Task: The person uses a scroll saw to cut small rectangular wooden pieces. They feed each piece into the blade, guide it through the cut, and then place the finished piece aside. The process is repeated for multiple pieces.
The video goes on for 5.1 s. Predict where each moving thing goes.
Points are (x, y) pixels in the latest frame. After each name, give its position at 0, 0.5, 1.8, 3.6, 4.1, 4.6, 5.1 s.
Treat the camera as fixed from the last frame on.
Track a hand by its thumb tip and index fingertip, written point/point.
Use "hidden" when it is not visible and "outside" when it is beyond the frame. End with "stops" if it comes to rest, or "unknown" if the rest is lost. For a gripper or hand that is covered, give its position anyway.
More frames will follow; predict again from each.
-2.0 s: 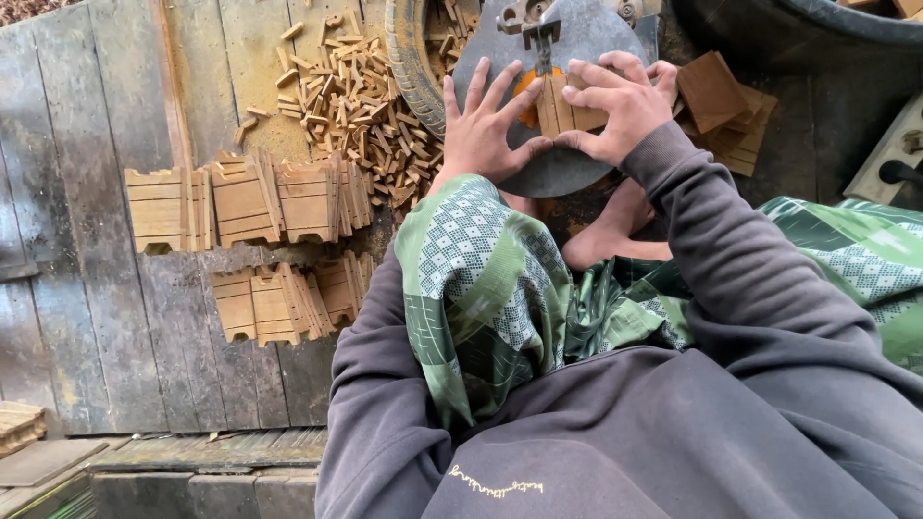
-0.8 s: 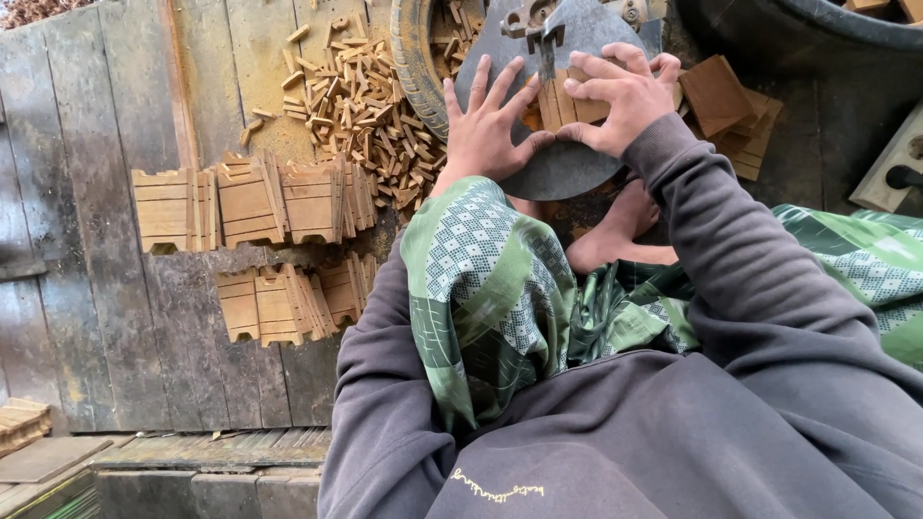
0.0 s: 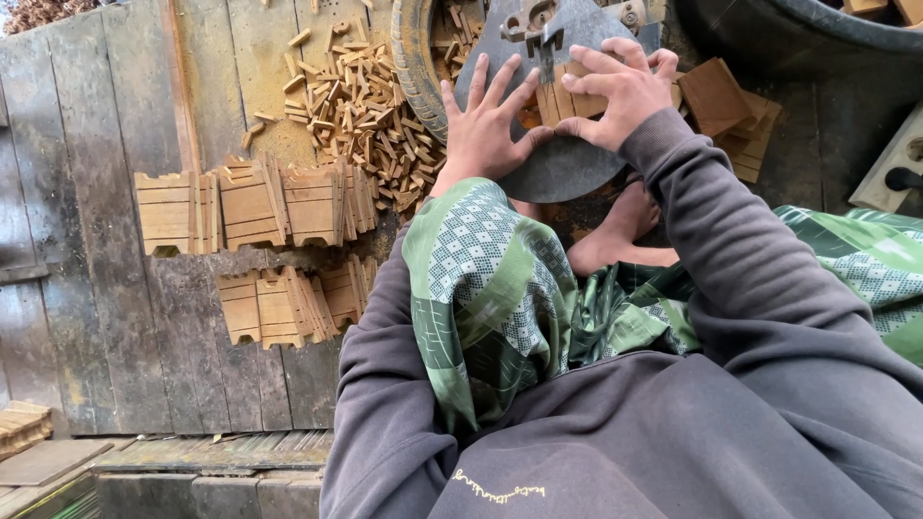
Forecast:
grooved wooden piece: (570, 95) (569, 90) (547, 75) (430, 208) (368, 238) (337, 195) (368, 202)
left hand: (553, 130)/(539, 71) (552, 126)/(538, 66) (537, 109)/(511, 104) (456, 244)/(425, 247) (394, 241)/(338, 229) (334, 198)/(336, 198) (426, 199)/(423, 199)
right hand: (558, 129)/(567, 93) (557, 125)/(565, 88) (560, 89)/(560, 64) (437, 212)/(405, 209) (662, 19)/(637, 30) unknown

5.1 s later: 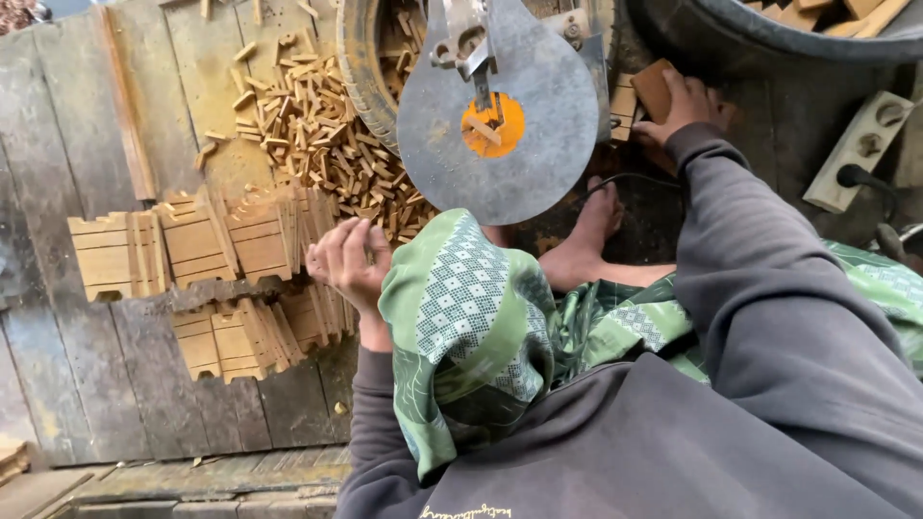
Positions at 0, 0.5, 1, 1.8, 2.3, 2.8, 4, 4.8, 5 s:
grooved wooden piece: (656, 89) (698, 97) (616, 156) (506, 166) (496, 161) (495, 157) (501, 150) (514, 131) (514, 128)
small wooden offcut strip: (485, 131) (485, 131) (432, 128) hidden hidden hidden hidden hidden hidden
left hand: (369, 222)/(366, 221) (445, 182)/(440, 169) (435, 136)/(426, 144) (480, 170)/(481, 137) (470, 159)/(470, 138) (473, 159)/(471, 140) (476, 163)/(472, 142) (499, 166)/(484, 107) (502, 164)/(484, 109)
right hand: (638, 119)/(667, 65) (714, 118)/(701, 99) (626, 143)/(634, 116) (498, 200)/(510, 150) (479, 198)/(499, 150) (483, 190)/(499, 148) (494, 185)/(502, 141) (507, 164)/(510, 123) (508, 159)/(510, 120)

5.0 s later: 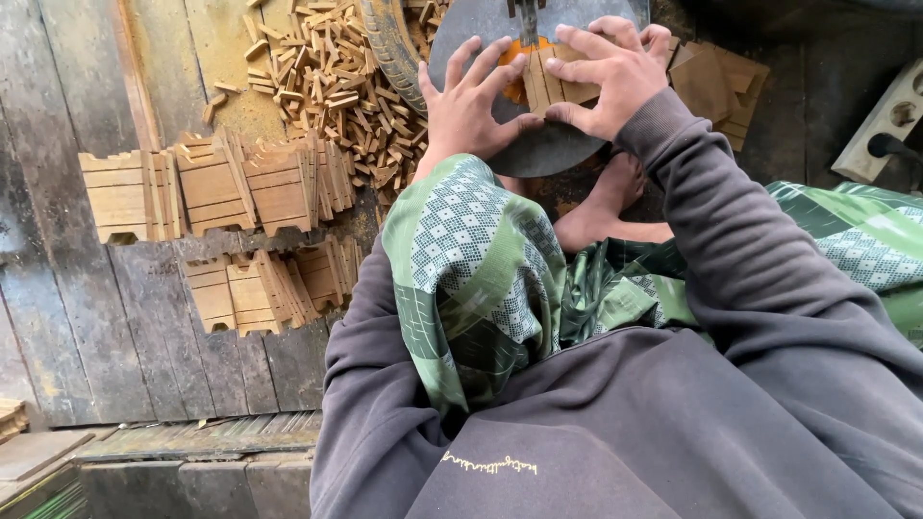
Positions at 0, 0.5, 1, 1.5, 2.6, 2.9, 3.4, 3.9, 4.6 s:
grooved wooden piece: (557, 79) (555, 75) (556, 70) (552, 67) (552, 57) (551, 55) (550, 50) (540, 40) (516, 36)
left hand: (540, 119)/(523, 60) (539, 115)/(523, 54) (539, 110)/(519, 54) (539, 106)/(519, 45) (533, 96)/(520, 33) (534, 93)/(519, 32) (534, 89)/(518, 27) (511, 81)/(509, 44) (511, 69)/(491, 62)
right hand: (546, 113)/(550, 72) (544, 108)/(548, 69) (545, 103)/(549, 65) (543, 100)/(546, 60) (542, 91)/(543, 51) (542, 88)/(542, 50) (541, 81)/(541, 46) (541, 68)/(539, 44) (531, 42)/(539, 31)

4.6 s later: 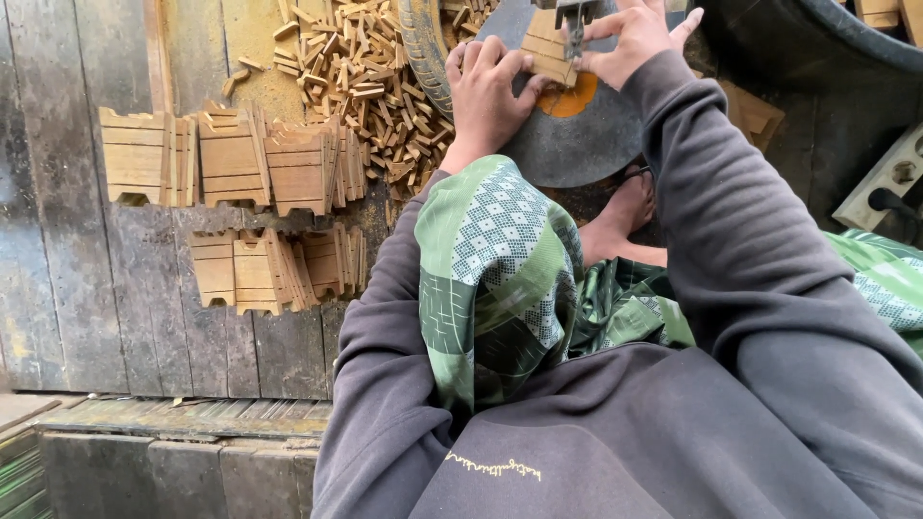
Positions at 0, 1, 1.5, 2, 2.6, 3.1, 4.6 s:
grooved wooden piece: (554, 46) (633, 114) (577, 127) (570, 126) (568, 121) (569, 117) (585, 88)
left hand: (545, 77)/(526, 68) (544, 125)/(529, 105) (547, 137)/(552, 102) (545, 138)/(545, 104) (543, 135)/(546, 99) (543, 131)/(546, 95) (560, 121)/(555, 73)
right hand: (568, 54)/(575, 44) (651, 154)/(638, 116) (554, 174)/(587, 115) (552, 166)/(578, 119) (550, 159)/(576, 117) (551, 153)/(575, 112) (575, 117)/(580, 78)

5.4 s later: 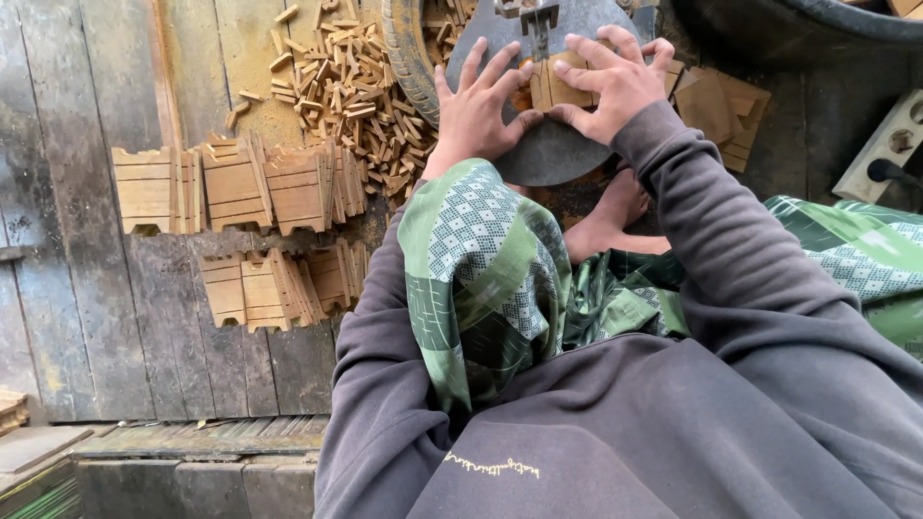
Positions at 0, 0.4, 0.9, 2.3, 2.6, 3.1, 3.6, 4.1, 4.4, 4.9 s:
grooved wooden piece: (562, 84) (562, 81) (562, 75) (543, 57) (542, 55) (581, 11) (479, 105) (366, 210) (310, 186) (360, 182)
left hand: (539, 115)/(533, 66) (540, 111)/(531, 63) (539, 108)/(530, 60) (529, 86)/(509, 84) (527, 83)/(514, 65) (520, 110)/(512, 108) (427, 265)/(398, 250) (400, 221)/(336, 209) (328, 188)/(309, 180) (389, 149)/(362, 138)
right hand: (553, 113)/(556, 75) (554, 110)/(556, 71) (554, 105)/(556, 67) (555, 55)/(553, 53) (552, 53)/(554, 45) (571, 29)/outside unknown

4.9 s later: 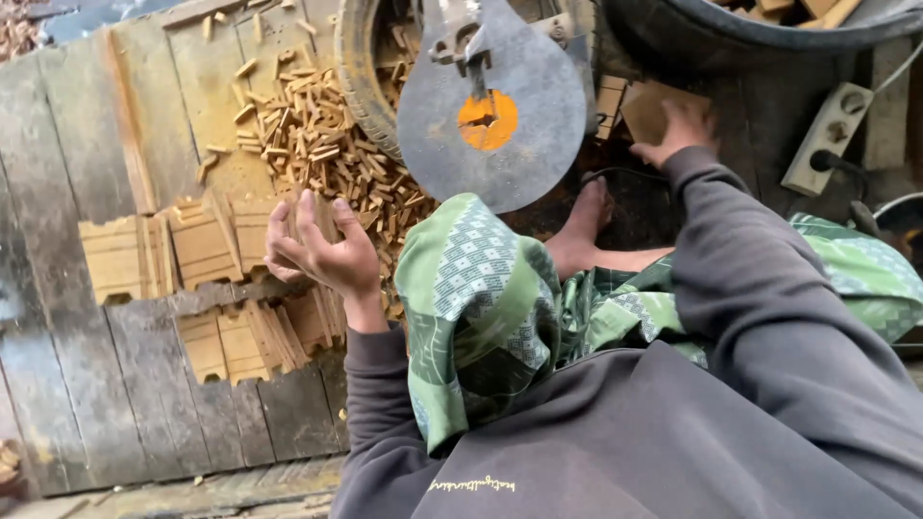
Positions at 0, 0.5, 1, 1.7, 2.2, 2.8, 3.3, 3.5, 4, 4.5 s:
grooved wooden piece: (656, 111) (666, 103) (537, 157) (504, 156) (502, 151) (500, 150) (499, 146) (500, 146) (501, 145) (513, 138)
left hand: (336, 199)/(309, 192) (443, 165)/(435, 149) (474, 154)/(468, 125) (478, 166)/(471, 138) (479, 163)/(472, 141) (476, 160)/(470, 137) (475, 159)/(469, 131) (476, 159)/(469, 131) (475, 159)/(468, 130) (472, 155)/(470, 139)
right hand: (638, 143)/(668, 97) (682, 98)/(689, 82) (530, 171)/(552, 156) (487, 198)/(500, 153) (489, 193)/(501, 154) (486, 192)/(500, 150) (485, 189)/(498, 147) (485, 188)/(499, 146) (487, 185)/(499, 145) (508, 178)/(505, 138)

